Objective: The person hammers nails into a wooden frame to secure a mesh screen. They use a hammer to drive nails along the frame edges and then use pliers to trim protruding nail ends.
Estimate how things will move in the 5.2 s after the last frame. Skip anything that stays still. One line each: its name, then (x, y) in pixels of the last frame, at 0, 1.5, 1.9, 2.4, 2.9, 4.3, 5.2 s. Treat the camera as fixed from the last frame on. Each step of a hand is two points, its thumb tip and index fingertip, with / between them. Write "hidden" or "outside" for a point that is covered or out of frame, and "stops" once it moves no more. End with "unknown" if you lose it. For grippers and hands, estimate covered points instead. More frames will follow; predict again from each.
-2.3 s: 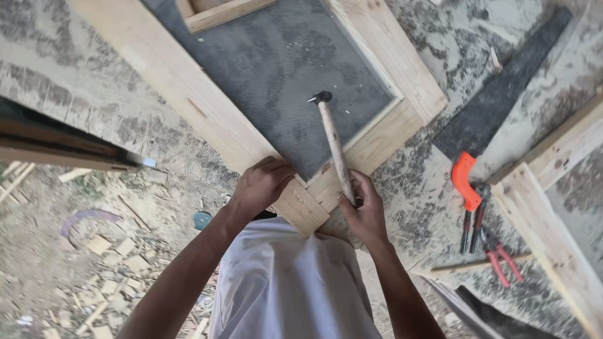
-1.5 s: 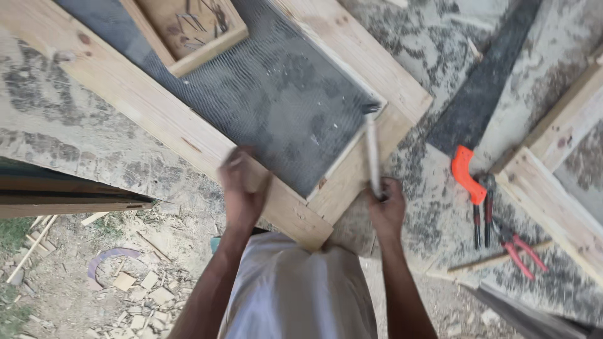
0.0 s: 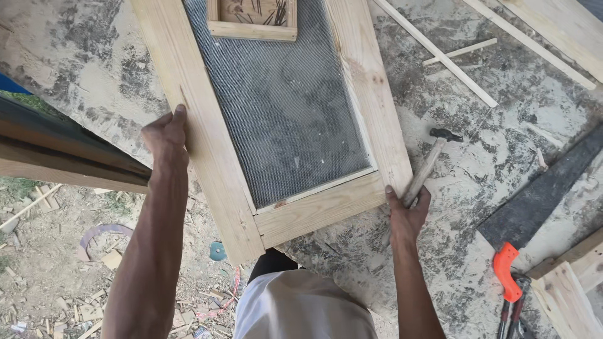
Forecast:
hammer with wooden handle: (423, 173) (299, 187) (291, 185) (289, 153) (296, 178) (281, 153) (301, 186)
left hand: (182, 109)/(177, 114) (330, 221)/(313, 188) stops
right hand: (387, 186)/(413, 184) (327, 194)/(306, 177) (317, 190)/(303, 176) (317, 161)/(296, 143) (324, 180)/(306, 172) (314, 167)/(291, 153) (331, 189)/(309, 177)

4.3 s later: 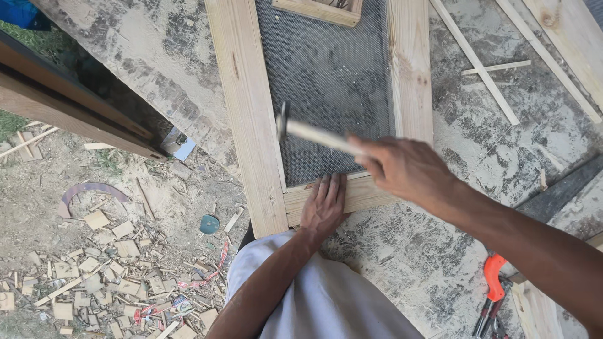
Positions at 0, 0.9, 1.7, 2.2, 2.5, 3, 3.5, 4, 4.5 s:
hammer with wooden handle: (337, 142) (346, 177) (350, 188) (342, 200) (344, 198) (346, 197) (343, 196) (357, 179) (339, 153)
right hand: (369, 161)/(347, 144) (378, 184)/(354, 170) (379, 198)/(360, 175) (366, 219)/(356, 200) (374, 220)/(362, 201) (377, 218)/(367, 197) (373, 217)/(363, 196) (378, 213)/(375, 192) (370, 173)/(351, 146)

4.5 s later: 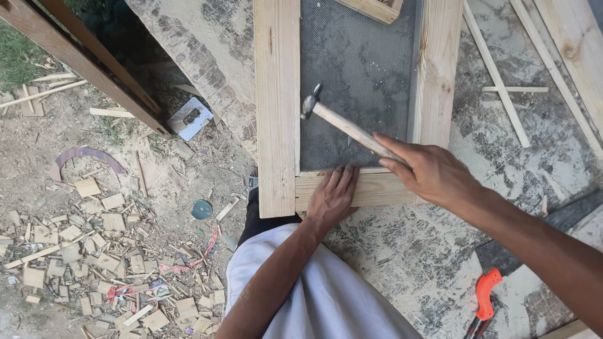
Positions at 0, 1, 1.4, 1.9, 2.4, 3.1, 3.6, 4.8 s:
hammer with wooden handle: (363, 137) (356, 166) (359, 175) (361, 174) (396, 180) (397, 187) (362, 194) (358, 170)
left hand: (356, 204)/(356, 170) (356, 202)/(357, 175) (354, 206)/(357, 179) (356, 206)/(356, 176) (358, 205)/(359, 176) (290, 135)/(277, 121) (311, 69)/(266, 27) (311, 70)/(265, 24)
right hand: (390, 161)/(375, 133) (383, 188)/(375, 164) (388, 191)/(372, 167) (391, 190)/(376, 166) (425, 202)/(414, 180) (401, 222)/(408, 207) (382, 233)/(378, 219) (378, 200)/(366, 173)

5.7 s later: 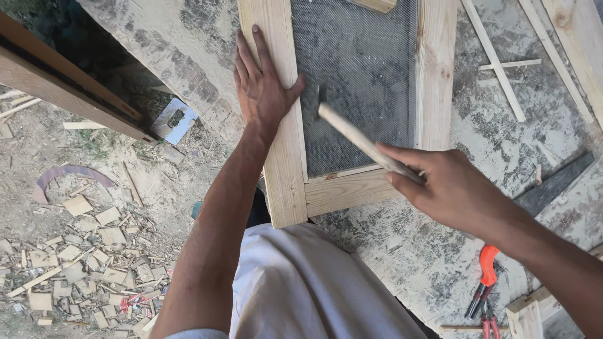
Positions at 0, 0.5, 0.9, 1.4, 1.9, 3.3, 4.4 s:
hammer with wooden handle: (372, 151) (363, 183) (370, 193) (368, 188) (369, 197) stops
right hand: (393, 184)/(380, 145) (387, 212)/(370, 183) (387, 216)/(372, 190) (382, 213)/(365, 182) (386, 229)/(376, 192) (386, 218)/(368, 188) (380, 215)/(364, 184)

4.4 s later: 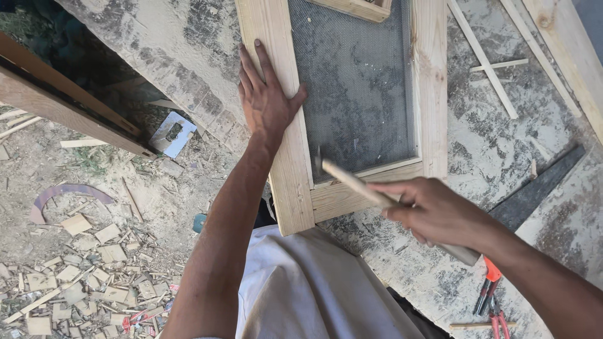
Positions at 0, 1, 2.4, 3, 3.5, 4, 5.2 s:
hammer with wooden handle: (380, 198) (384, 189) (450, 220) (434, 226) (431, 227) (433, 230) (435, 223)
left hand: (306, 84)/(254, 42) (303, 94)/(256, 44) (355, 151)/(356, 145) outside outside outside (330, 160)/(336, 154)
right hand: (390, 217)/(372, 188) (380, 224)/(388, 194) (426, 229)/(430, 223) (405, 236)/(410, 231) (405, 233)/(408, 228) (413, 238)/(412, 235) (405, 218)/(419, 205)

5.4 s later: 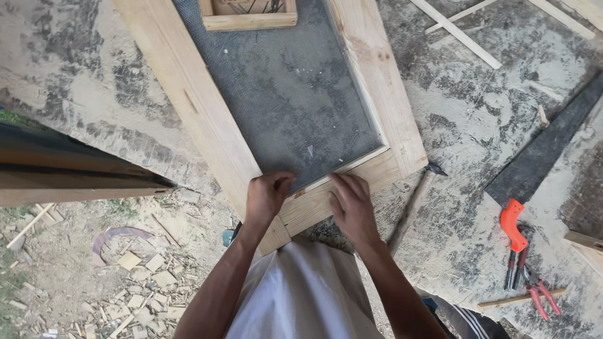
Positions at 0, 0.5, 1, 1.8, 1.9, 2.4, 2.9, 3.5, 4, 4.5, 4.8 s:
hammer with wooden handle: (408, 213) (408, 213) (408, 213) (415, 224) (416, 224) (416, 219) (391, 207) (383, 203) (376, 187) (377, 209) (373, 198)
small metal nail: (290, 182) (300, 185) (310, 178) (323, 172) (324, 171) (323, 165) (325, 169) stops
left hand: (291, 179)/(295, 173) (298, 177)/(301, 172) (309, 172)/(311, 167) (324, 173)/(321, 163) (323, 173)/(324, 167) (325, 168)/(324, 158) (325, 173)/(326, 164) (326, 174)/(326, 166) stops
right hand: (331, 191)/(327, 173) (370, 205)/(381, 189) (406, 220)/(422, 213) (405, 220)/(412, 217) (406, 221)/(413, 218) (403, 226)/(417, 219) (393, 219)/(388, 181) (377, 198)/(363, 169) (372, 184)/(360, 143) (373, 204)/(361, 177) (373, 198)/(360, 165)

